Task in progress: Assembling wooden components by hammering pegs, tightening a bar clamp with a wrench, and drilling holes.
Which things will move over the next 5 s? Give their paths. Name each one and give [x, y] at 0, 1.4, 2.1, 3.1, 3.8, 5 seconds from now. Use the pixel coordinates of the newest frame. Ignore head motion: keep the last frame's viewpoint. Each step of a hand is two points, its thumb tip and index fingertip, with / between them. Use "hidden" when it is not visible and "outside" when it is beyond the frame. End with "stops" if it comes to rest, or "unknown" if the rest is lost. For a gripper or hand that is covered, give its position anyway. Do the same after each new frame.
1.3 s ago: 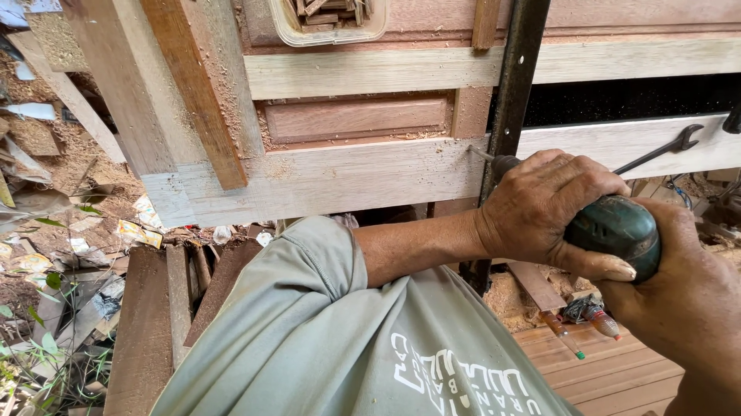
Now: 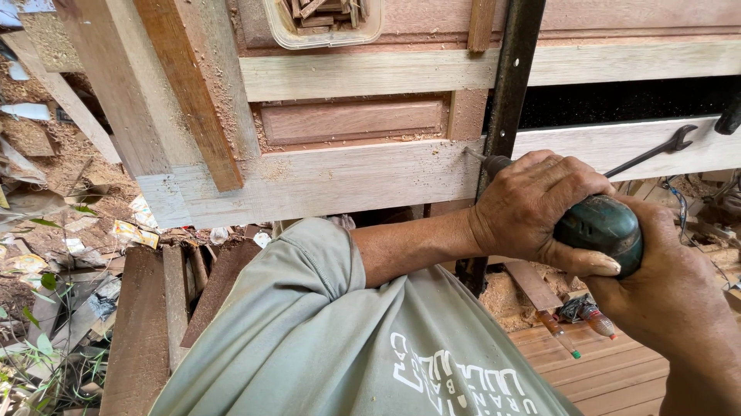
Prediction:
dark green electric drill: [573, 217] [571, 214] [571, 213] [560, 203] [590, 229] [665, 145]
left hand: [614, 269]/[608, 191] [611, 267]/[609, 194] [612, 264]/[607, 191] [597, 248]/[592, 183] [637, 290]/[627, 199] [740, 213]/[708, 101]
right hand: [590, 265]/[619, 201] [584, 264]/[621, 203] [587, 261]/[619, 200] [577, 257]/[606, 193] [612, 276]/[643, 213] unknown

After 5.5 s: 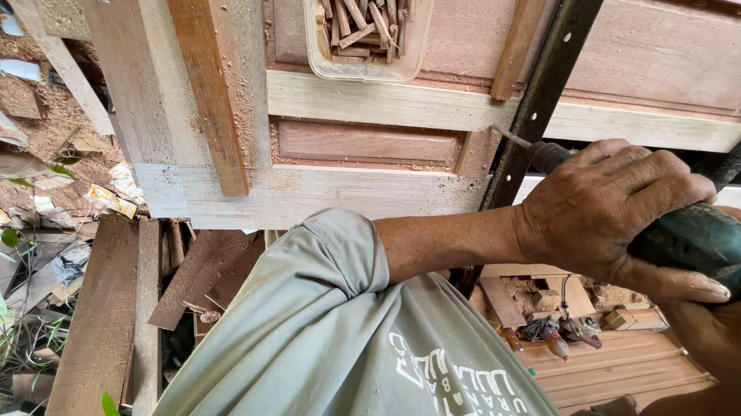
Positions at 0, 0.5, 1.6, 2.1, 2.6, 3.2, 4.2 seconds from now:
dark green electric drill: [660, 223] [646, 210] [622, 197] [624, 196] [636, 209] [622, 198] [619, 197]
left hand: [713, 300]/[705, 193] [707, 283]/[698, 178] [677, 251]/[663, 165] [676, 251]/[663, 165] [693, 269]/[678, 175] [671, 250]/[663, 166] [669, 249]/[659, 164]

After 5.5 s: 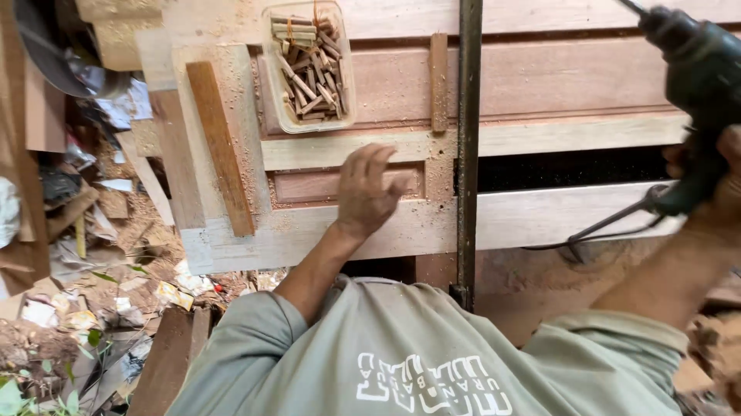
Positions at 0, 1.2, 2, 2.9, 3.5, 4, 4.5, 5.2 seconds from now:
dark green electric drill: [702, 92] hidden [526, 89] stops
clear plastic tub of wooden pegs: [309, 68] [309, 68] [309, 68] [309, 68] [309, 68] [309, 68] [277, 81] [292, 85]
rubber-banded bundle of wooden pegs: [296, 29] [296, 29] [296, 29] [296, 29] [301, 37] [238, 75] stops
left hand: [411, 178]/[396, 146] [385, 177]/[366, 152] [381, 181]/[368, 152] [375, 179]/[362, 155] [384, 176]/[371, 149] [385, 172]/[370, 149] [382, 171]/[368, 151] [375, 175]/[364, 148]

